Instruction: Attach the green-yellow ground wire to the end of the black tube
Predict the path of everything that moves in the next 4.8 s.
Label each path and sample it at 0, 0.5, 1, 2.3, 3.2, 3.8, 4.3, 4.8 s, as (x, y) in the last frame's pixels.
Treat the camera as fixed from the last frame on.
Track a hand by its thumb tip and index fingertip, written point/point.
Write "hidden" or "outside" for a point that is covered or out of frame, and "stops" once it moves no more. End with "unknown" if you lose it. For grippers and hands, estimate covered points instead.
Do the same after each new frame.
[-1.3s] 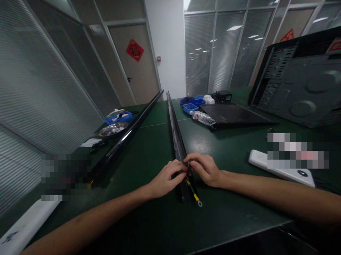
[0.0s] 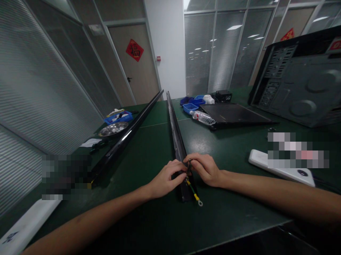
right hand: (192, 163)/(185, 164) (193, 162)/(185, 164) (193, 162)/(186, 165) (192, 163)/(186, 161) (190, 166)/(187, 165) (189, 169)/(189, 168) (189, 171)/(190, 170) (188, 169)/(191, 171)

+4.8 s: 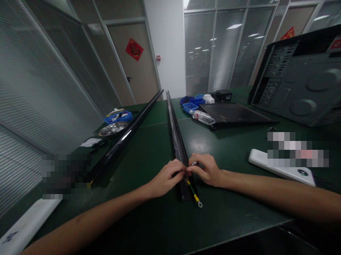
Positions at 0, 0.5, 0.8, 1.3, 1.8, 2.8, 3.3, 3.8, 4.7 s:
right hand: (188, 169)/(191, 170) (191, 161)/(192, 164) (193, 160)/(192, 163) (195, 159)/(192, 163) (196, 159)/(189, 161) (192, 163)/(186, 160) (190, 166)/(187, 166) (188, 166)/(189, 172) (187, 167)/(188, 172)

